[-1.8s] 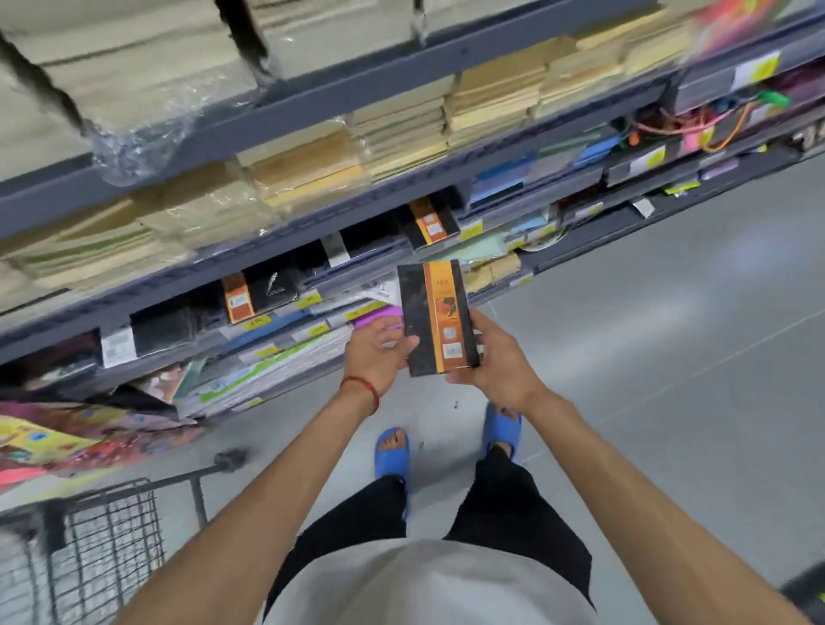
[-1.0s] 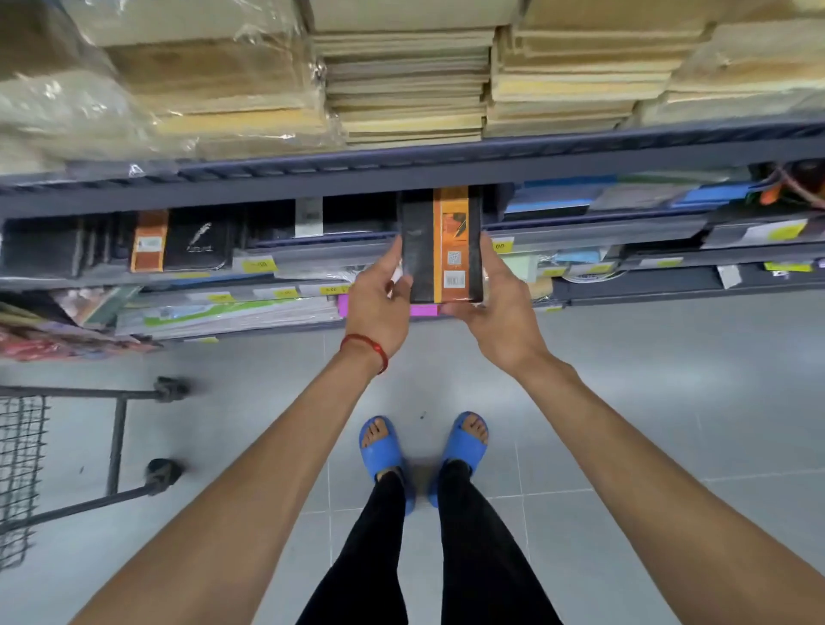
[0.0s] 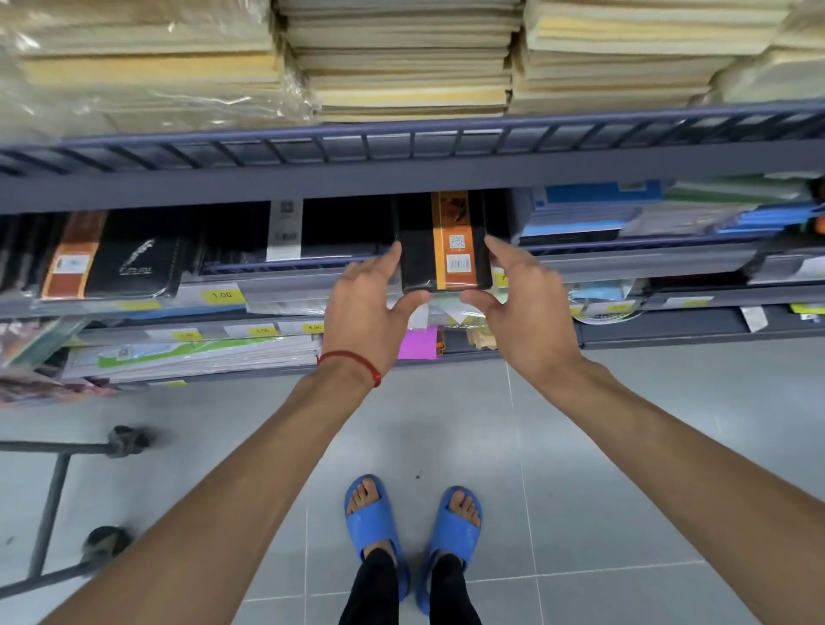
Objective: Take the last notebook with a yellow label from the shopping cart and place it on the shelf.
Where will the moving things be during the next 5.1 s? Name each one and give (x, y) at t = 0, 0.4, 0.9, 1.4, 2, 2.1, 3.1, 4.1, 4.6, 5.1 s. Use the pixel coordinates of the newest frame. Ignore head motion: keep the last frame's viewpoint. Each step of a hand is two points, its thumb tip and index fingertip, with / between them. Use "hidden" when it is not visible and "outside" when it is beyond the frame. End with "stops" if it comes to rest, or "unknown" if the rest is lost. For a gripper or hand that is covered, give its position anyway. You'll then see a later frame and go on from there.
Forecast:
black notebook with yellow label: (445, 240) (444, 234) (443, 228) (441, 223) (442, 220) stops
left hand: (425, 287)/(391, 236) (431, 272)/(396, 228) (431, 267)/(398, 234) (430, 259)/(404, 245) (428, 255)/(388, 265) (428, 251)/(388, 263) (407, 238)/(397, 254) (406, 240)/(401, 258) (394, 279)/(379, 243) (281, 380)/(250, 331)
right hand: (462, 294)/(479, 238) (454, 285)/(486, 222) (450, 269)/(478, 243) (445, 261)/(468, 240) (448, 253)/(480, 244) (447, 250)/(482, 244) (475, 241)/(484, 239) (478, 239)/(491, 240) (503, 290)/(506, 265) (396, 392)/(432, 342)

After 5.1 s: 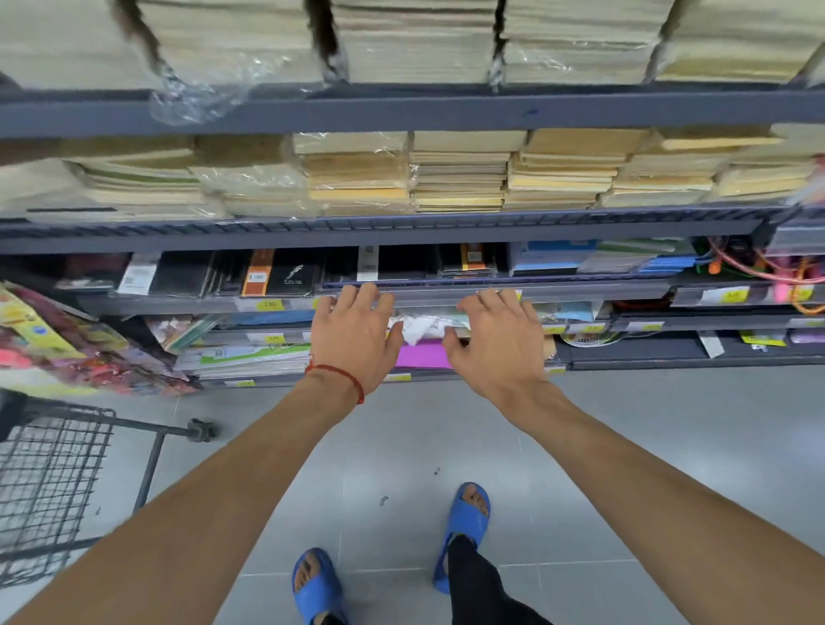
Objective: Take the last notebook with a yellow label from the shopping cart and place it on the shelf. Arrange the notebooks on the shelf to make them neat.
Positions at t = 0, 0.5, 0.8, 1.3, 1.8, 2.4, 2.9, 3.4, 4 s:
left hand: (398, 324)/(381, 304) (244, 350)/(237, 324) (229, 331)/(221, 308) (259, 311)/(234, 263) (266, 296)/(255, 278) (269, 280)/(246, 287) (270, 273)/(251, 280) (276, 291)/(247, 281) (270, 281)/(255, 275)
right hand: (450, 329)/(465, 312) (302, 370)/(327, 351) (282, 341)/(301, 321) (285, 309)/(321, 269) (282, 294)/(315, 269) (288, 280)/(321, 275) (298, 278)/(319, 283) (297, 291)/(324, 282) (296, 284)/(324, 285)

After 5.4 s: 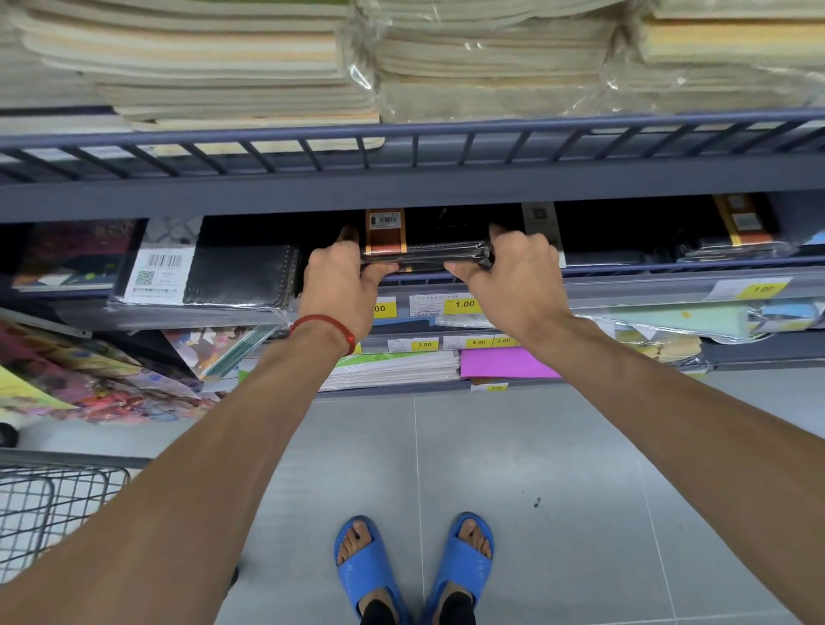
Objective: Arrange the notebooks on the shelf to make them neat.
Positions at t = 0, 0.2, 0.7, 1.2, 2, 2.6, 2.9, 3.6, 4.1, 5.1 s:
left hand: (389, 256)/(369, 266) (390, 259)/(367, 265) (388, 255)/(372, 270) (389, 251)/(360, 283) (380, 247)/(363, 283) (398, 263)/(369, 267) (387, 261)/(361, 279) (379, 267)/(365, 280) (373, 278)/(364, 281) (115, 451)/(112, 385)
right hand: (450, 254)/(484, 265) (449, 260)/(486, 267) (459, 251)/(486, 220) (464, 247)/(486, 250) (466, 241)/(485, 225) (447, 264)/(490, 271) (453, 259)/(495, 278) (476, 252)/(501, 274) (473, 261)/(499, 278) (352, 446)/(404, 380)

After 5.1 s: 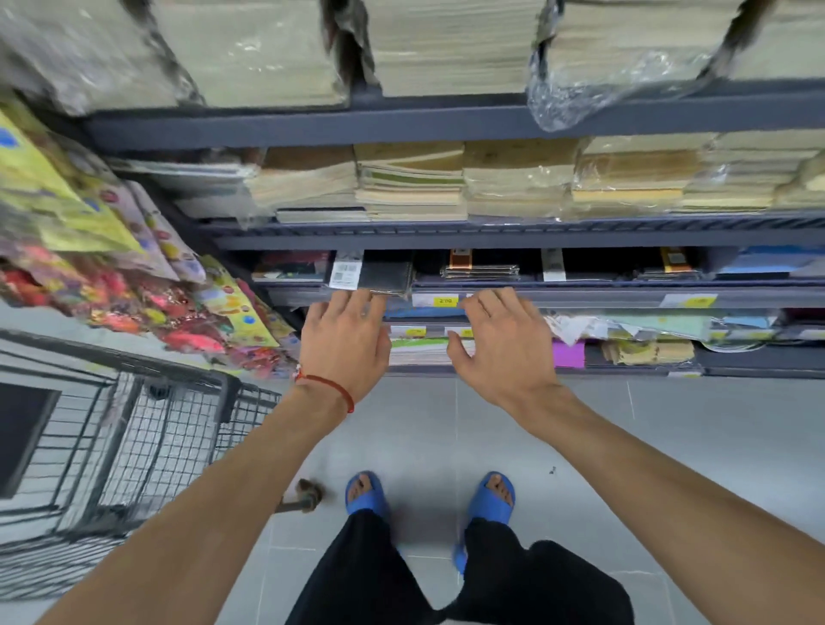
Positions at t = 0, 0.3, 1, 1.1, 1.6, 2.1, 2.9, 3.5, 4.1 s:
left hand: (378, 332)/(371, 312) (318, 322)/(314, 305) (358, 293)/(330, 264) (358, 288)/(331, 266) (360, 275)/(327, 270) (361, 276)/(333, 277) (356, 281)/(327, 279) (357, 272)/(325, 283) (356, 265)/(330, 284)
right hand: (458, 333)/(473, 319) (395, 328)/(416, 315) (372, 300)/(415, 267) (374, 296)/(416, 264) (380, 279)/(411, 280) (384, 277)/(411, 280) (380, 285)/(408, 278) (385, 273)/(414, 272) (386, 268)/(413, 278)

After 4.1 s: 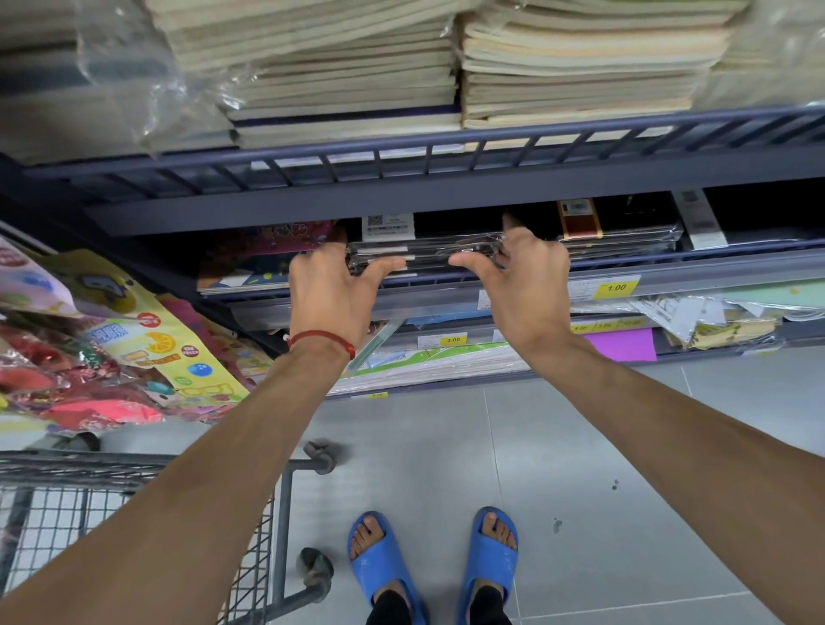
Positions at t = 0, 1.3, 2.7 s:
left hand: (400, 248)/(353, 286) (375, 258)/(348, 280) (367, 263)/(353, 281)
right hand: (451, 249)/(502, 263) (456, 258)/(498, 278) (487, 256)/(499, 270)

